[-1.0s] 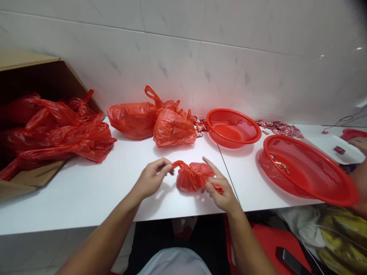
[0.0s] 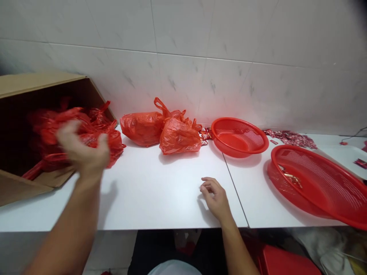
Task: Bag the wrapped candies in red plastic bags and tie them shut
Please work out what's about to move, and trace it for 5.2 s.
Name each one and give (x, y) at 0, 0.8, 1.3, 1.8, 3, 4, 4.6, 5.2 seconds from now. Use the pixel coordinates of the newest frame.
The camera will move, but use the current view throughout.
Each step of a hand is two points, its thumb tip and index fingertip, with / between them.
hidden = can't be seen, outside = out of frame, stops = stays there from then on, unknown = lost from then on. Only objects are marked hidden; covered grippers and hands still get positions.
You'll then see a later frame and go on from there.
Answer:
red plastic bag: hidden hidden hidden (198, 131) (172, 187) (222, 195) (227, 195) (195, 180)
bunch of crumpled red plastic bags: (180, 135) (191, 149) (189, 156) (187, 162) (192, 135) (196, 130) stops
left hand: (122, 136)/(125, 132) (177, 183)/(182, 171) (176, 163)/(164, 144) (183, 122)/(184, 129) unknown
right hand: (204, 187)/(202, 189) (211, 173)/(221, 162) unknown

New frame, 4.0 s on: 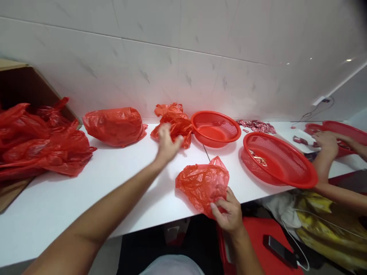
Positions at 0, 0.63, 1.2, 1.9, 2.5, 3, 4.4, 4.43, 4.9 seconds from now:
red plastic bag: (204, 185) (208, 184) (177, 175) (184, 169) (178, 175) (188, 180) (184, 199) (183, 196) (186, 186)
large red colander: (278, 160) (278, 160) (278, 160) (278, 160) (278, 160) (278, 160) (280, 160) (281, 159) (254, 130)
handful of wrapped candies: (259, 160) (259, 160) (259, 160) (259, 160) (259, 160) (259, 160) (259, 157) (259, 157) (235, 142)
left hand: (192, 146)/(186, 132) (186, 177)/(185, 183) (185, 195)/(189, 197) (174, 197)/(178, 176) (157, 183)/(166, 175) (181, 181)/(179, 186) (175, 188)/(176, 173) (175, 191)/(175, 172) (186, 189)/(182, 165)
right hand: (213, 203)/(214, 211) (221, 195)/(221, 181) (180, 197)/(181, 191) (193, 195)/(186, 186) (185, 172)/(183, 175) (191, 184)/(191, 174) (283, 179)/(281, 178) (281, 180)/(281, 178) (257, 170)/(250, 163)

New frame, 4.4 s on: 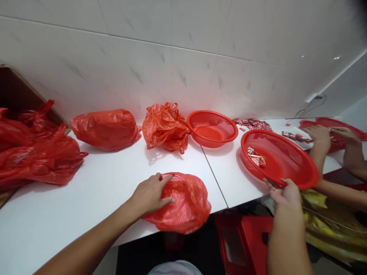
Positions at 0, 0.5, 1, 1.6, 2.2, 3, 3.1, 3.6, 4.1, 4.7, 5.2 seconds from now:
red plastic bag: (181, 202) (183, 193) (174, 205) (174, 194) (180, 194) (184, 194) (184, 193) (183, 189) (171, 200) (172, 226) (163, 226)
large red colander: (278, 160) (252, 132) (172, 138) (201, 121) (206, 142) (276, 161) (275, 161) (274, 166) stops
handful of wrapped candies: (257, 158) (233, 146) (171, 156) (187, 143) (184, 177) (184, 185) (184, 185) hidden hidden hidden hidden
left hand: (172, 198)/(172, 177) (184, 195)/(179, 170) (175, 187)/(177, 176) (156, 174)/(158, 166) (165, 167)/(163, 154) (158, 171)/(159, 163) (158, 171)/(159, 163) (150, 159)/(151, 152) (179, 170)/(184, 160) (182, 191)/(188, 177) (170, 174)/(169, 177)
right hand: (279, 181)/(279, 178) (256, 174)/(249, 166) (205, 166)/(203, 168) (211, 170)/(212, 181) (216, 174)/(215, 164) (262, 169)/(258, 169) unknown

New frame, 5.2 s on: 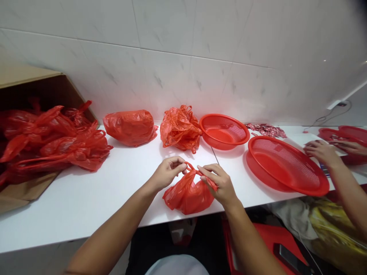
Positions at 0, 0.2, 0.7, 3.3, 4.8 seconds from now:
red plastic bag: (189, 195) (189, 181) (191, 183) (61, 129) (61, 129)
red plastic bag: hidden hidden hidden (175, 205) (194, 184)
left hand: (187, 164)/(185, 168) (169, 162)/(168, 165) (187, 198)/(194, 179) (190, 185)/(191, 178) (176, 170)/(177, 169)
right hand: (203, 178)/(198, 168) (215, 185)/(211, 191) (195, 183)/(193, 192) (190, 188)/(192, 166) (214, 179)/(216, 181)

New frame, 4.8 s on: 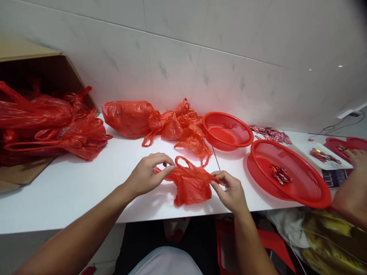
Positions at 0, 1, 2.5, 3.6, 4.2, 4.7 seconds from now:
red plastic bag: (191, 185) (175, 196) (193, 178) (196, 185) (191, 199) (184, 186)
large red colander: (288, 173) (288, 173) (288, 173) (298, 177) (198, 148) (206, 126)
handful of wrapped candies: (280, 175) (280, 175) (280, 175) (290, 176) (209, 158) (216, 149)
left hand: (173, 169)/(175, 168) (157, 178)/(174, 176) (170, 189)/(176, 189) (185, 181)/(195, 174) (173, 176)/(172, 169) (169, 171)/(165, 155)
right hand: (212, 182)/(215, 184) (201, 176)/(200, 177) (198, 198)/(198, 169) (284, 193)/(280, 189) (223, 180)/(215, 174) (217, 170)/(215, 168)

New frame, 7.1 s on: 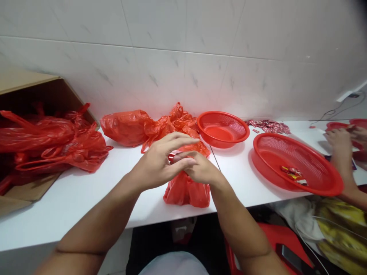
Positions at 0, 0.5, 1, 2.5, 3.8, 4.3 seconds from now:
red plastic bag: (186, 189) (209, 193) (191, 205) (46, 127) stops
red plastic bag: (196, 147) (196, 147) (196, 147) (196, 147) (191, 166) (194, 180)
left hand: (192, 159)/(196, 148) (197, 182)/(198, 158) (196, 168)/(198, 175) (117, 144)/(108, 136) (162, 156)/(164, 145) unknown
right hand: (174, 162)/(176, 168) (196, 168)/(195, 177) (201, 171)/(192, 165) (205, 190)/(201, 191) (218, 177)/(212, 169) (226, 175)/(225, 182)

